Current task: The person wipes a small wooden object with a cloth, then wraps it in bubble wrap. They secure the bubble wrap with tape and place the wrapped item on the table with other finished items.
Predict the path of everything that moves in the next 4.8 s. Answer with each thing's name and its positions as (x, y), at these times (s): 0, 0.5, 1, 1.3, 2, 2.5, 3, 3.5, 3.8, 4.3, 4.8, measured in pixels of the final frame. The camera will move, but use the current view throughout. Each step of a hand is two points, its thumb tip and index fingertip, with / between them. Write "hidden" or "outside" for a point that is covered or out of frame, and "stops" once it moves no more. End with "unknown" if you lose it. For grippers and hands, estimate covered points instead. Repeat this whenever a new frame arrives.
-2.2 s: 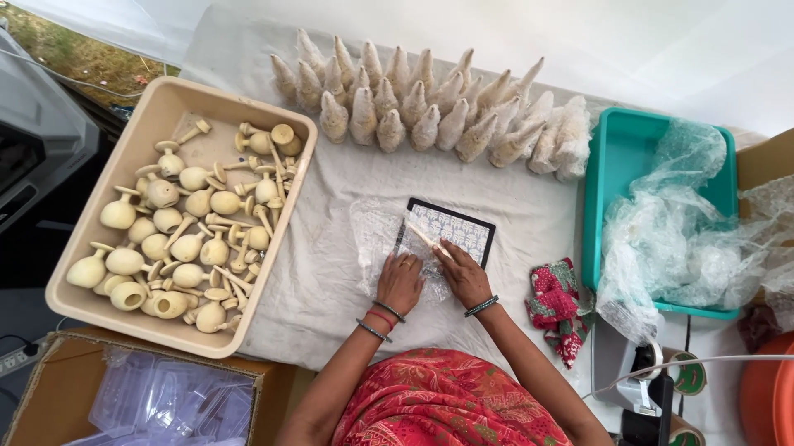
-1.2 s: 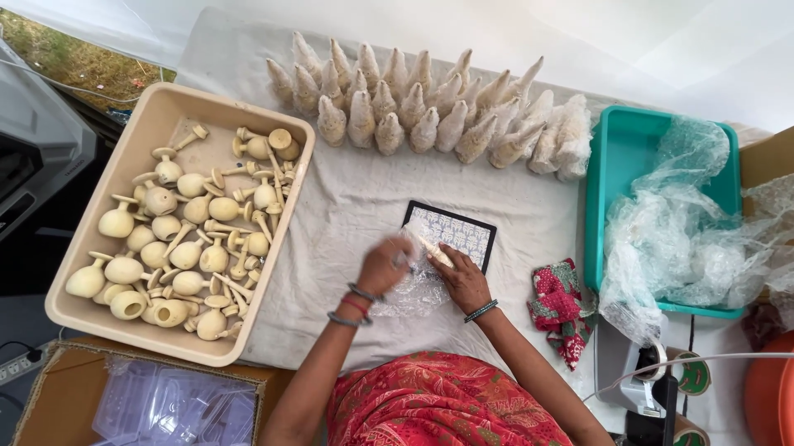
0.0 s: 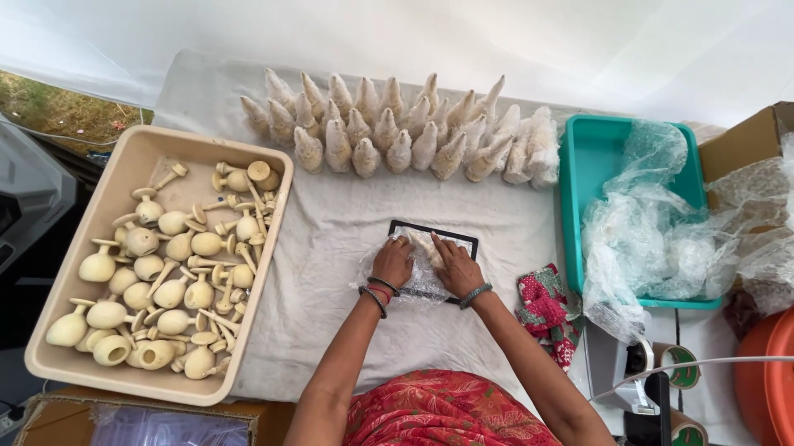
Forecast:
small pointed wooden object: (428, 250) (429, 253) (420, 248) (419, 247) (418, 248) (411, 250) (412, 251) (408, 253) (407, 255) (424, 250) (428, 249)
bubble wrap sheet: (409, 268) (415, 267) (403, 265) (403, 266) (414, 268) (409, 257) (404, 265) (408, 256) (407, 258) (424, 254) (428, 251)
left hand: (413, 258)/(414, 249) (409, 240)/(408, 231) (385, 238)/(379, 235) (393, 245)/(376, 240) (406, 250)/(395, 244) (410, 254)/(405, 253) (389, 263)/(387, 254) (415, 281)/(418, 258) (425, 284)/(423, 260) (432, 269)/(417, 249) (440, 283)/(427, 259)
right hand: (436, 269)/(434, 232) (433, 272)/(428, 231) (436, 270)/(418, 248) (437, 272)/(417, 249) (432, 275)/(417, 252) (426, 275)/(417, 247) (429, 278)/(414, 249) (425, 279)/(426, 280) (421, 260)/(421, 248) (439, 248)/(439, 248) (437, 246)/(438, 246)

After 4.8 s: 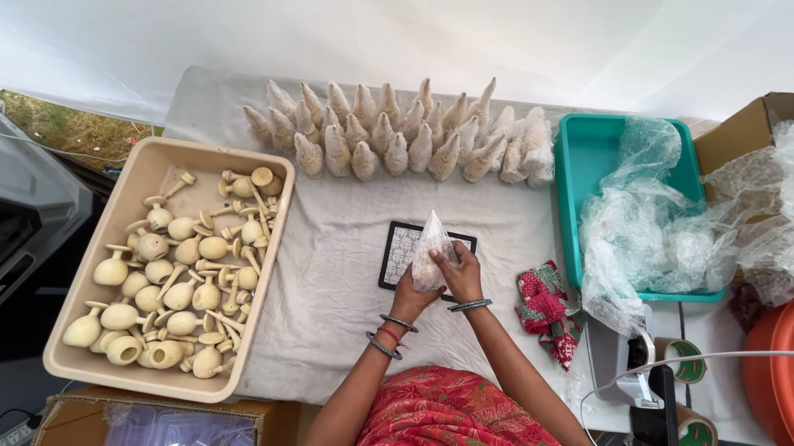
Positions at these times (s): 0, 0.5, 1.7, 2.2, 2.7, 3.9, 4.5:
small pointed wooden object: (431, 253) (438, 263) (442, 266) (440, 277) (438, 262) (440, 267) (447, 274)
bubble wrap sheet: (431, 255) (437, 268) (440, 271) (437, 284) (438, 265) (439, 272) (446, 277)
left hand: (444, 287)/(431, 263) (437, 310)/(451, 291) (451, 286)/(451, 267) (434, 294)/(456, 294) (451, 287)/(443, 272) (449, 278)/(450, 272) (447, 275)/(455, 272)
right hand: (439, 250)/(440, 250) (445, 257)/(447, 256) (452, 266)/(454, 262) (448, 277)/(434, 259) (456, 259)/(443, 247) (452, 260)/(437, 259) (454, 268)/(448, 256)

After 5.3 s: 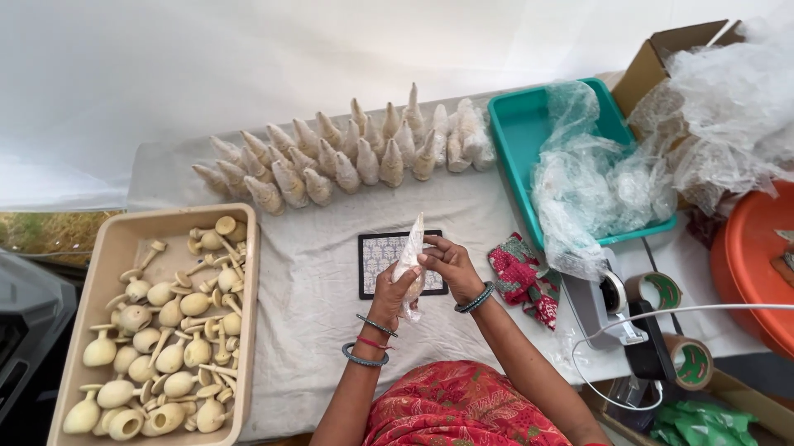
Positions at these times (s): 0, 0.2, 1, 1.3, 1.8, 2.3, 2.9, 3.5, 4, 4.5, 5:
small pointed wooden object: (409, 263) (412, 263) (400, 265) (391, 265) (389, 265) (391, 268) (396, 271) (387, 267) (385, 262) (390, 264) (394, 266)
bubble wrap sheet: (409, 266) (412, 267) (400, 266) (391, 266) (389, 266) (391, 268) (396, 271) (387, 267) (385, 262) (390, 264) (394, 263)
left hand: (418, 269)/(420, 267) (416, 270)/(420, 268) (405, 260)/(406, 256) (398, 257)/(398, 254) (395, 255)/(393, 252) (391, 258)/(385, 254) (401, 265)/(400, 260) (390, 254)/(391, 253) (401, 258)/(394, 254) (402, 262)/(395, 256) (404, 274)/(416, 265)
right hand: (422, 257)/(418, 237) (445, 279)/(444, 261) (426, 286)/(432, 282) (422, 296)/(422, 282) (419, 297)/(419, 288) (412, 300)/(423, 264) (420, 283)/(425, 277) (431, 290)/(434, 276) (403, 301)/(402, 297) (422, 284)/(428, 272) (420, 291)/(425, 291)

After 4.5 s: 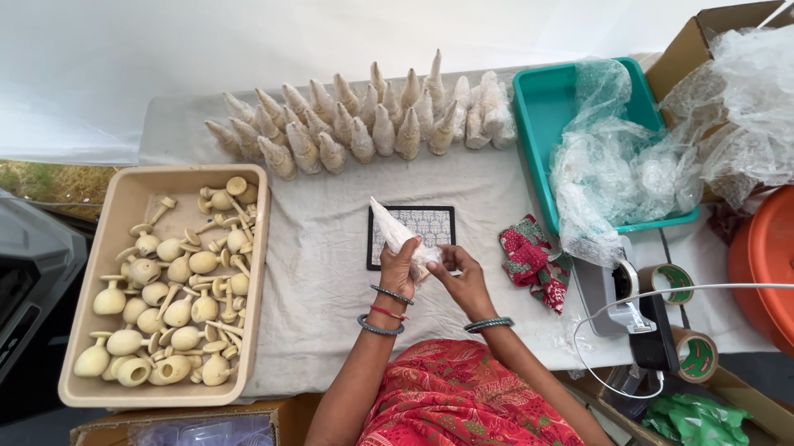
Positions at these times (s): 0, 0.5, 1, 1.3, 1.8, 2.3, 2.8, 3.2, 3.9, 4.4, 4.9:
small pointed wooden object: (404, 240) (409, 242) (417, 244) (428, 251) (431, 245) (434, 254) (432, 257) (439, 261) (424, 239) (412, 241) (415, 242)
bubble wrap sheet: (404, 240) (409, 239) (417, 241) (428, 247) (431, 243) (434, 252) (433, 255) (439, 259) (425, 237) (413, 239) (416, 241)
left hand: (417, 239)/(410, 233) (420, 250)/(432, 243) (433, 260)/(427, 244) (443, 272)/(437, 247) (444, 266)/(421, 246) (445, 282)/(443, 263) (437, 261)/(440, 269) (444, 267)/(448, 271) (431, 245)/(430, 246) (418, 243)/(419, 248) (420, 245)/(421, 251)
right hand: (435, 263)/(442, 251) (433, 269)/(438, 270) (445, 257)/(450, 241) (429, 256)/(421, 246) (435, 241)/(439, 244) (444, 241)/(443, 236) (440, 247)/(430, 245) (450, 253)/(435, 240) (679, 374)/(679, 376) (649, 316)/(647, 319) (673, 332)/(670, 337)

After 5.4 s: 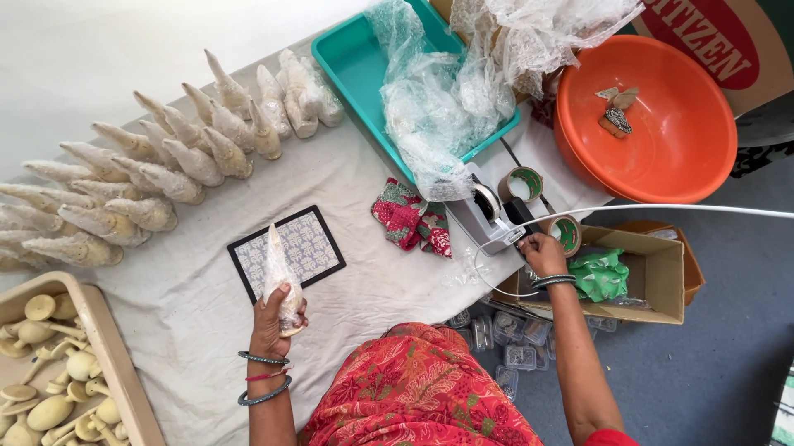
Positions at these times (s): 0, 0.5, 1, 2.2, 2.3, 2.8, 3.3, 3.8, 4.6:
piece of clear tape: (516, 238) (439, 300) (303, 280) hidden hidden hidden hidden hidden hidden
left hand: (285, 285)/(292, 285) (307, 292)/(308, 289) (310, 295)/(302, 301) (269, 293)/(296, 288) (266, 293)/(291, 287) (267, 285)/(288, 279) (254, 280)/(275, 273) (245, 284)/(271, 274) (257, 289)/(287, 283)
right hand: (520, 242)/(525, 244) (438, 305)/(441, 304) (304, 277)/(317, 272) (309, 285)/(295, 267) (307, 289)/(293, 276) (300, 320)/(301, 301) (306, 286)/(311, 278) (309, 305)/(309, 300) (312, 305)/(306, 301)

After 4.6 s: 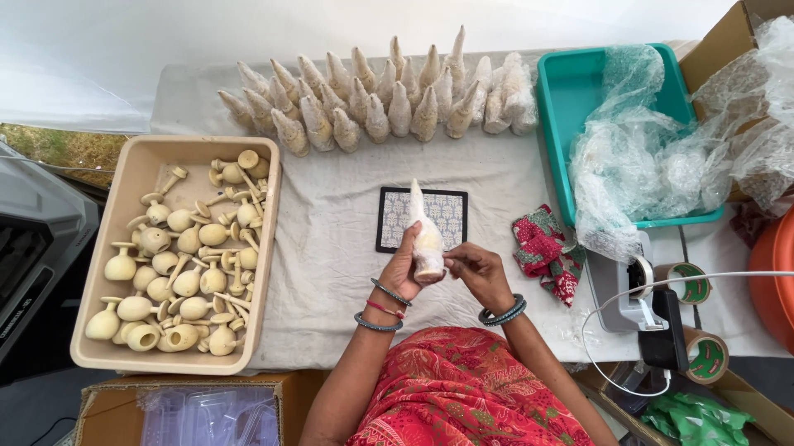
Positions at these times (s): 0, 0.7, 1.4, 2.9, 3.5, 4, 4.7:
small pointed wooden object: (426, 237) (420, 234) (432, 235) (431, 219) (427, 225) (428, 225) (437, 232)
bubble wrap sheet: (426, 234) (420, 231) (432, 233) (431, 217) (427, 222) (428, 222) (437, 230)
piece of clear tape: hidden hidden hidden hidden hidden (673, 324) (566, 286)
left hand: (415, 223)/(433, 233) (418, 228)/(428, 232) (427, 241)/(444, 248) (430, 234)/(431, 234) (426, 236)/(428, 238) (424, 236)/(427, 238) (433, 248)/(435, 251)
right hand: (447, 262)/(443, 256) (440, 260)/(442, 257) (440, 269)/(438, 238) (688, 338)/(690, 335) (658, 314)/(657, 319) (689, 328)/(685, 330) (672, 357)/(679, 363)

